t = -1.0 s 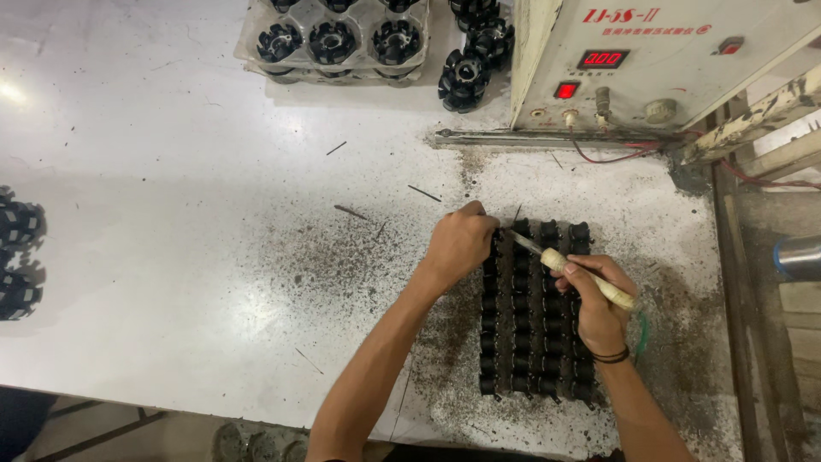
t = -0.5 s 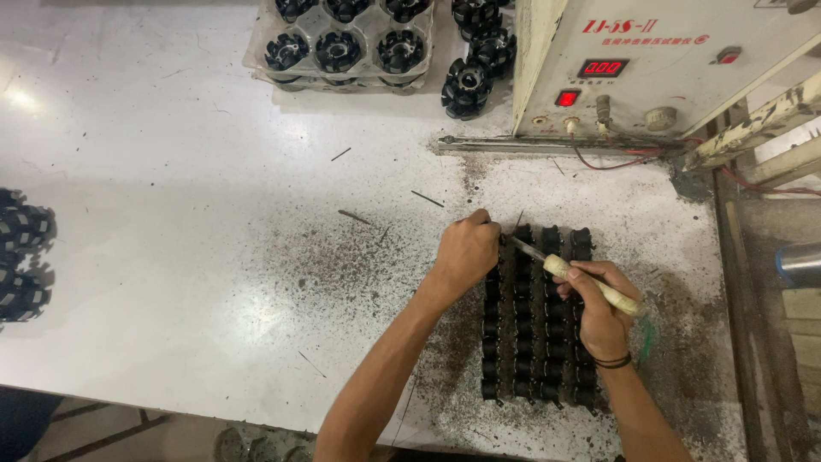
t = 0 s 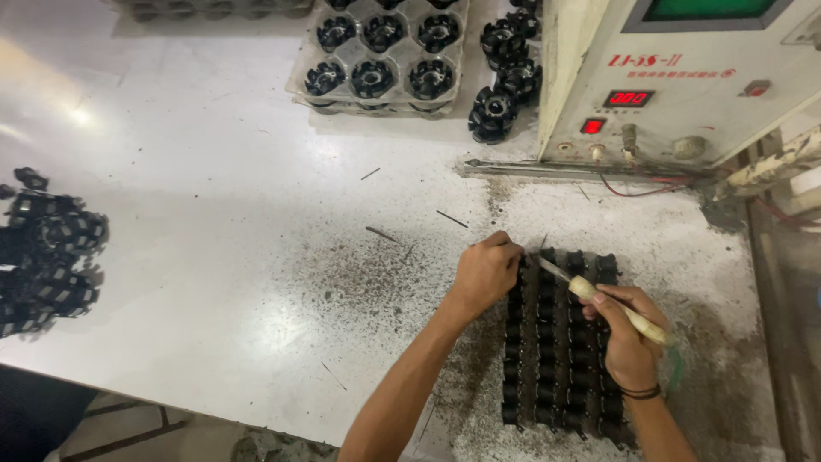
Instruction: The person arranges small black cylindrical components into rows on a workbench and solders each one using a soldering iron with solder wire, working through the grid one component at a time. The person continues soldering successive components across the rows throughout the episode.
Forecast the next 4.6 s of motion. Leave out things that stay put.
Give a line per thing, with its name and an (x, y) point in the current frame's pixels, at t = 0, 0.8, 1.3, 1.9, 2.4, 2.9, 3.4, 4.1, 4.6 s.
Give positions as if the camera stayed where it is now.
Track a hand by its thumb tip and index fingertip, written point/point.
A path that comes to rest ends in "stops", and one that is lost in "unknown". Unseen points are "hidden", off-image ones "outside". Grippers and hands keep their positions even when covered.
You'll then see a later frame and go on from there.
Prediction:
soldering iron with cream handle: (591, 294) (631, 291) (627, 301) (622, 297) (624, 294) (620, 296) (639, 295) stops
thin solder wire: (527, 253) (577, 186) (556, 253) (558, 252) (556, 251) (556, 249) (545, 250) (522, 266) (527, 266)
left hand: (514, 257)/(519, 255) (546, 215)/(554, 204) (539, 261)/(546, 254) (540, 260)/(542, 258) (540, 256)/(542, 257) (546, 254)/(545, 253) (535, 260)/(537, 254) (521, 280)/(515, 272) (525, 282)/(519, 273)
right hand: (600, 297)/(597, 289) (644, 290)/(635, 292) (634, 302)/(631, 295) (634, 294)/(630, 290) (637, 295)/(632, 291) (633, 295)/(629, 290) (653, 296)/(649, 295) stops

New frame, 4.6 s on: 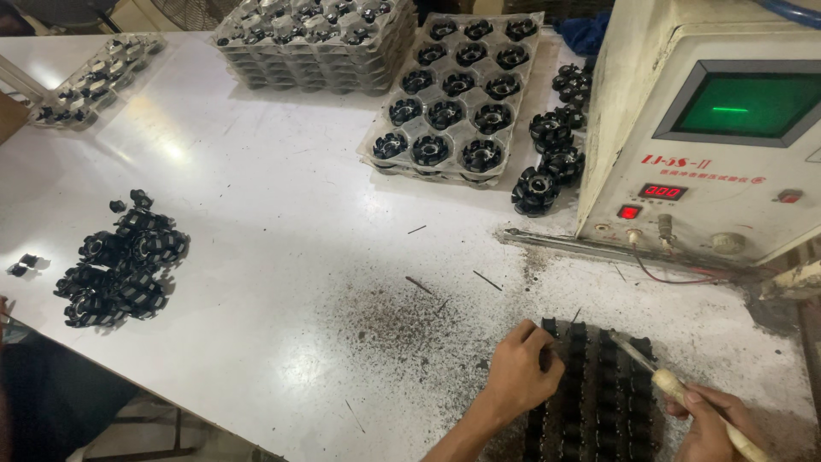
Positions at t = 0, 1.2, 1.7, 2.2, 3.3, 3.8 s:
soldering iron with cream handle: (677, 390) (681, 391) (683, 393) (684, 422) (657, 424) (662, 424)
thin solder wire: (557, 341) (562, 352) (559, 358) (569, 335) (587, 357) (583, 354)
left hand: (554, 358)/(549, 347) (547, 361)/(547, 358) (551, 362)/(548, 366) (562, 338)/(561, 336) (571, 358)/(577, 357) (570, 358)/(578, 355)
right hand: (696, 396)/(688, 392) (698, 396)/(693, 396) (705, 399)/(697, 399) (701, 425)/(694, 420) (669, 427)/(663, 418) (677, 429)/(673, 418)

